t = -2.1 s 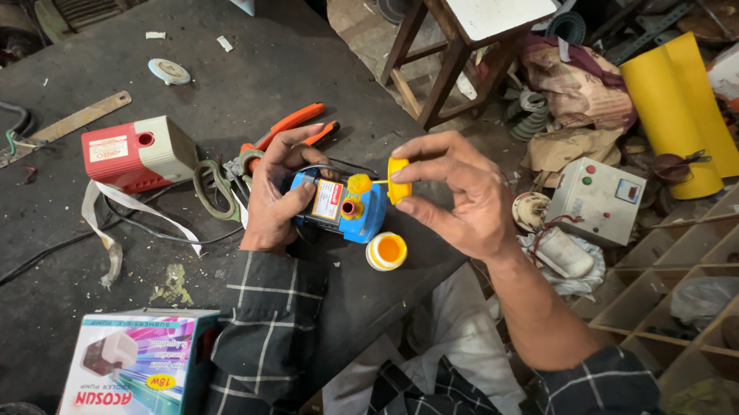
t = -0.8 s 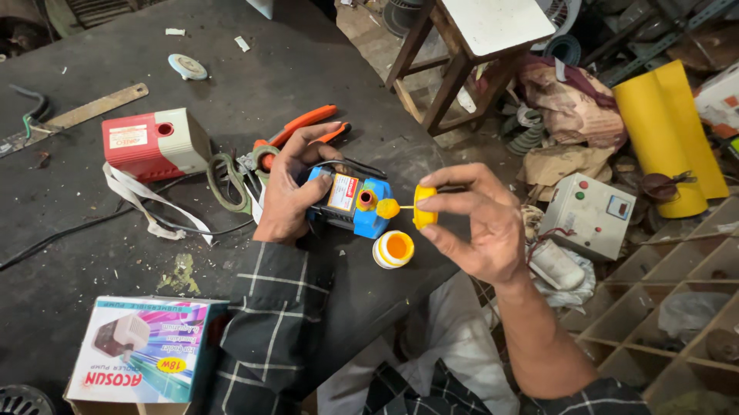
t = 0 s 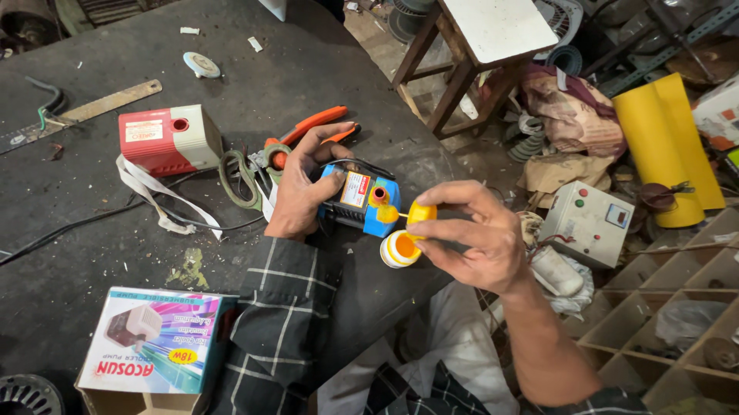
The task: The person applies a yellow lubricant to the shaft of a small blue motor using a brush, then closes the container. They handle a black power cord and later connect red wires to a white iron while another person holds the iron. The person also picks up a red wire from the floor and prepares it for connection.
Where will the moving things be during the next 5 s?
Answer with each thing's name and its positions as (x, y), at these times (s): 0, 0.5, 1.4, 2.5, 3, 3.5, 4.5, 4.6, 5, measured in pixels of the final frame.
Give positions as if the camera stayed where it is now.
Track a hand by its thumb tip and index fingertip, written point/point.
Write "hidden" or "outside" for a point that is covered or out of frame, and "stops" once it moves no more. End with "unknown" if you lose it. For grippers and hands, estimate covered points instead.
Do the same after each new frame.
small blue pump motor: (359, 197) (359, 196) (360, 192) (361, 185) (356, 176) (345, 173) stops
yellow cap with applicator brush: (421, 219) (417, 213) (455, 212) (405, 240) (399, 227) (384, 209) (383, 200) (381, 196) (380, 195)
small white lubricant jar: (400, 250) (400, 250) (400, 250) (400, 250) (390, 249) (385, 240) (381, 221) stops
left hand: (342, 179)/(349, 127) (343, 178)/(348, 125) (344, 174)/(348, 121) (346, 161)/(352, 121) (339, 146)/(336, 108) (348, 203)/(312, 144) (385, 210)/(320, 159) stops
right hand: (418, 239)/(415, 224) (416, 234)/(414, 218) (457, 228)/(460, 197) (404, 262)/(396, 224) (377, 253)/(401, 198) (370, 229)/(374, 187) (378, 208)/(359, 157) (370, 202)/(363, 146) (372, 205)/(365, 149)

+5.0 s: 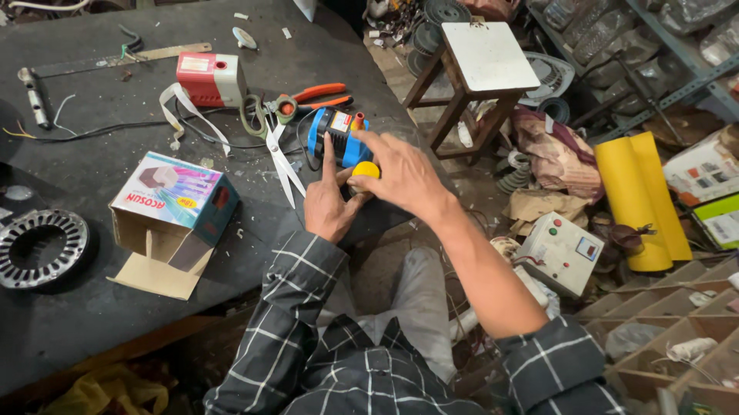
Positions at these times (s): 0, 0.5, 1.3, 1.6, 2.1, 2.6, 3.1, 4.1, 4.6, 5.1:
yellow cap with applicator brush: (366, 172) (363, 176) (315, 169) (321, 191) (431, 260) (489, 292) outside outside hidden hidden
small white lubricant jar: (359, 186) (356, 189) hidden hidden (410, 263) (463, 293) outside outside hidden hidden
left hand: (369, 195)/(321, 135) (363, 196)/(319, 137) (326, 192)/(314, 163) (328, 210)/(316, 163) (408, 275)/(404, 201) (455, 303)/(469, 237) outside outside (416, 164)/(405, 111) (347, 161)/(283, 89)
right hand: (358, 181)/(359, 131) (357, 186)/(358, 135) (302, 175)/(305, 141) (306, 201)/(311, 162) (412, 270)/(425, 232) (466, 294)/(499, 270) (456, 329)/(477, 308) (445, 322)/(456, 312) (465, 326)/(469, 307) (403, 209)/(404, 190)

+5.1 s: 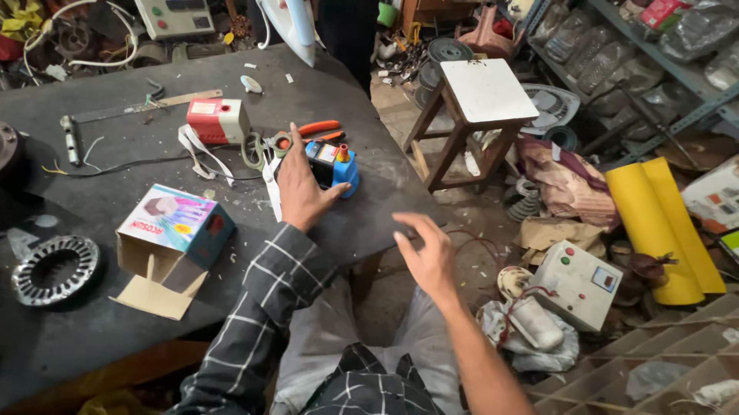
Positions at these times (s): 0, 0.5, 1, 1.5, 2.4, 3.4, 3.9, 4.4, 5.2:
small blue pump motor: (329, 166) (338, 169) (339, 170) (342, 169) (343, 175) (345, 172) (334, 208) (332, 320) (242, 355)
black power cord: hidden hidden hidden hidden hidden hidden (383, 209) (346, 231) (379, 201)
left hand: (348, 190)/(287, 126) (356, 199)/(302, 134) (360, 196)/(301, 134) (361, 195)/(305, 133) (364, 202)/(305, 142) (360, 191)/(316, 126) (353, 226)/(289, 156) (327, 357)/(290, 229) (204, 395)/(210, 239)
right hand: (400, 235)/(400, 217) (353, 156)/(355, 146) (355, 159)/(359, 151) (359, 158)/(362, 150) (362, 168)/(361, 157) (374, 195)/(379, 167) (374, 216)/(375, 196) (345, 233)/(322, 205) (431, 134)/(437, 127)

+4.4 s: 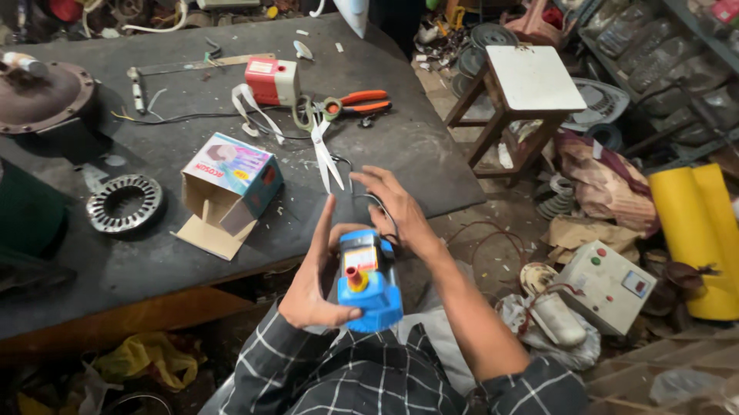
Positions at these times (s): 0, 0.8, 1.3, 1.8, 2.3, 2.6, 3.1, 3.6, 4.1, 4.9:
small blue pump motor: (367, 280) (282, 297) (295, 224) (304, 193) (300, 184) stops
black power cord: (379, 205) (418, 176) (431, 202) (431, 225) (425, 230) (452, 237) (448, 212) (406, 210) stops
left hand: (359, 315)/(330, 194) (250, 329)/(255, 194) (291, 251)/(255, 150) (304, 219)/(276, 131) (294, 207)/(258, 125) (403, 297)/(403, 226) (393, 294)/(395, 249) (398, 298)/(391, 241) (395, 296)/(370, 232) (399, 291)/(389, 238)
right hand: (377, 208)/(358, 178) (480, 111)/(486, 104) (523, 214)/(526, 206) (504, 267)/(507, 253) (518, 283)/(514, 269) (483, 260)/(473, 246) (466, 244)/(457, 229) (406, 305)/(406, 283) (403, 303)/(399, 281) (409, 286)/(408, 267)

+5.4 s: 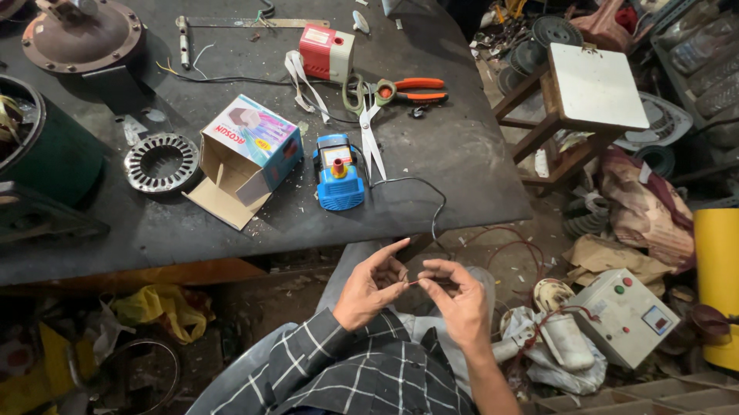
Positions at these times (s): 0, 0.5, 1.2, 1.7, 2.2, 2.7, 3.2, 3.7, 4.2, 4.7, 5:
black power cord: (439, 212) (439, 212) (438, 215) (421, 244) (412, 232) (403, 229) stops
left hand: (406, 289)/(407, 242) (401, 287)/(404, 240) (407, 298)/(420, 246) (412, 355)/(429, 271) (401, 306)/(398, 230) (390, 286)/(377, 212) (380, 294)/(369, 214) (397, 300)/(398, 297) (399, 300)/(395, 297) (393, 296)/(392, 293) (390, 292)/(387, 292)
right hand: (423, 285)/(427, 265) (415, 291)/(418, 266) (419, 299)/(419, 273) (433, 370)/(432, 363) (481, 286)/(474, 266) (405, 293)/(404, 263) (389, 289)/(382, 263) (413, 294)/(409, 282) (411, 293)/(409, 282) (409, 284)/(410, 277) (414, 287)/(411, 265)

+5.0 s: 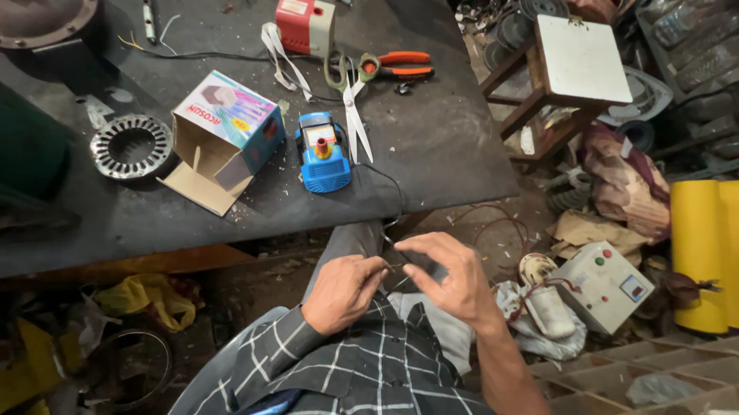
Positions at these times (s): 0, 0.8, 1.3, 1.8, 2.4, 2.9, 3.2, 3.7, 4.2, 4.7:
black power cord: (398, 211) (399, 211) (396, 212) (397, 212) (398, 212) (399, 212) (397, 212) (397, 212) (398, 208) (355, 248)
left hand: (384, 274)/(381, 274) (383, 277)/(378, 276) (384, 273)/(381, 273) (381, 274)/(377, 273) (384, 273)/(384, 274) (384, 274)/(382, 272) (382, 272)/(380, 272) (381, 272)/(377, 270) (376, 265)/(381, 265) (264, 209)/(274, 201)
right hand: (408, 269)/(405, 247) (399, 265)/(400, 265) (393, 272)/(396, 258) (395, 266)/(394, 268) (399, 269)/(396, 260) (402, 259)/(398, 271) (401, 267)/(405, 254) (393, 271)/(395, 253) (407, 243)/(408, 231) (374, 165)/(359, 127)

